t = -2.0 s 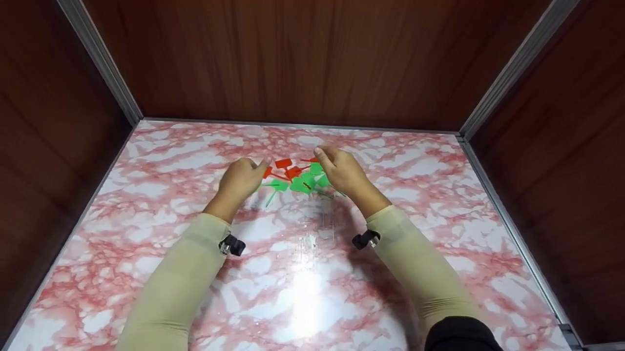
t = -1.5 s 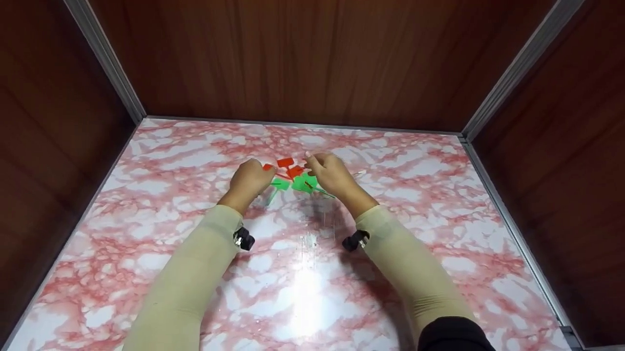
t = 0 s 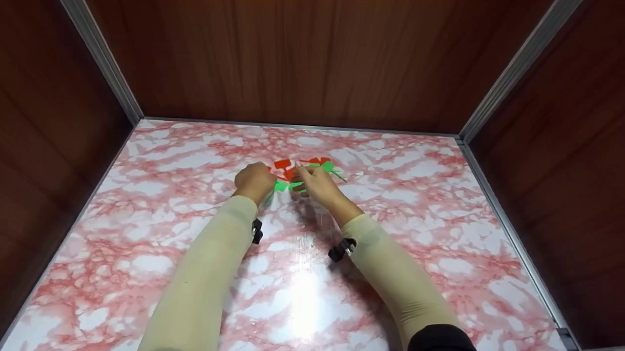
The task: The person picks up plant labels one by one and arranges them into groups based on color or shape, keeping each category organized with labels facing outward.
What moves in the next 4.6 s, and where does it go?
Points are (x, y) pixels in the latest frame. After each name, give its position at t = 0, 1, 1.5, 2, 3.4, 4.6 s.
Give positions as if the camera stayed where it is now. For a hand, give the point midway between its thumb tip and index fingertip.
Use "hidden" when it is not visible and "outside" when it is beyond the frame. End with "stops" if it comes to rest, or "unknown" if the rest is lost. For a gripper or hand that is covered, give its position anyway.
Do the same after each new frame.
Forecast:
green plant label: hidden hidden hidden (271, 177) (259, 162) (234, 195)
left hand: (274, 175) (268, 177) (267, 176) (267, 173) (253, 178) (230, 208)
right hand: (298, 166) (290, 170) (285, 173) (285, 174) (285, 176) (267, 185)

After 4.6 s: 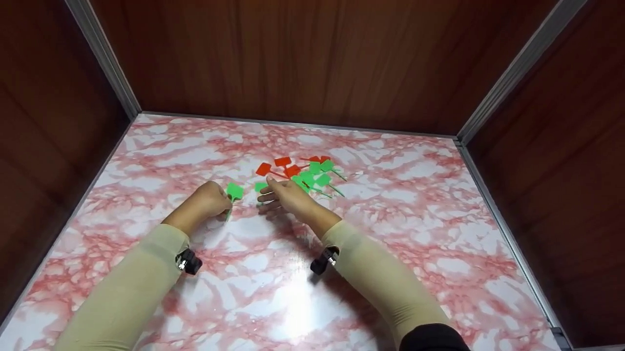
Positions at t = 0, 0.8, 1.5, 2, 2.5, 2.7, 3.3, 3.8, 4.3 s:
right hand: (268, 182) (260, 189) (267, 184) (271, 180) (269, 188) (267, 192) (268, 200) (273, 200) (275, 201)

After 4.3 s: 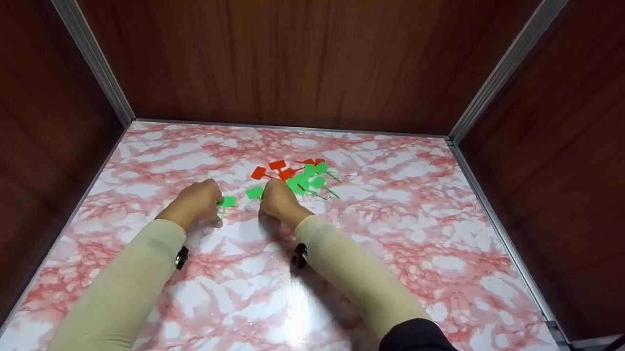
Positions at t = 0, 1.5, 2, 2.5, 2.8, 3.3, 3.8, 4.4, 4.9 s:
green plant label: (255, 193) (259, 187) (253, 194) (248, 199) (246, 201) stops
right hand: (271, 204) (267, 200) (258, 205) (253, 210) (251, 212) (249, 213) (249, 211) (249, 213) (257, 205)

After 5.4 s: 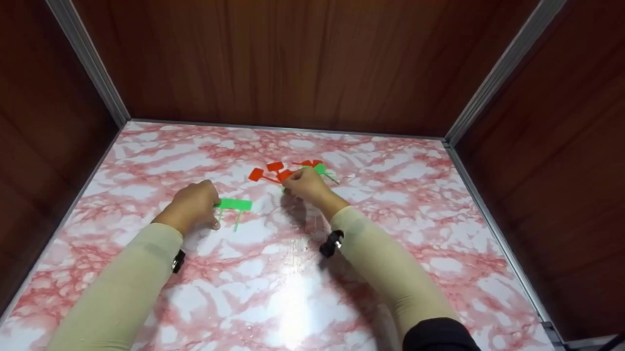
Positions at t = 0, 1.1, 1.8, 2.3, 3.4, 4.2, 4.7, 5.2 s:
green plant label: (320, 170) (320, 170) (319, 170) (318, 169) (321, 164) (311, 164) (298, 177) (285, 188)
right hand: (290, 182) (336, 172) (337, 175) (334, 175) (333, 174) (314, 175) (302, 185) (289, 196)

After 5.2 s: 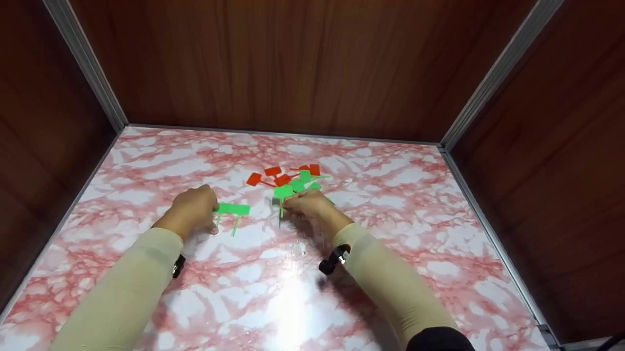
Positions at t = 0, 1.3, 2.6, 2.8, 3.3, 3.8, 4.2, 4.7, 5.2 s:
green plant label: (283, 192) (261, 209) stops
right hand: (287, 201) (266, 219) (264, 219) (267, 216) (303, 193) (333, 183) (330, 196) (333, 196) (335, 193)

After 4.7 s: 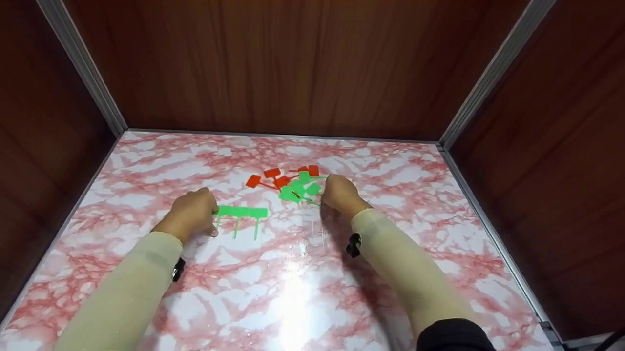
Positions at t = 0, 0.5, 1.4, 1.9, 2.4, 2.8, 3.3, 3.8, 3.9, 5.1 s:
green plant label: (312, 189) (313, 190) (315, 185) (319, 183) (320, 178) (315, 180) (299, 195) (285, 202) (283, 203) (281, 206)
right hand: (333, 196) (334, 193) (337, 193) (332, 193) (326, 193) (319, 193) (303, 204) (290, 215) stops

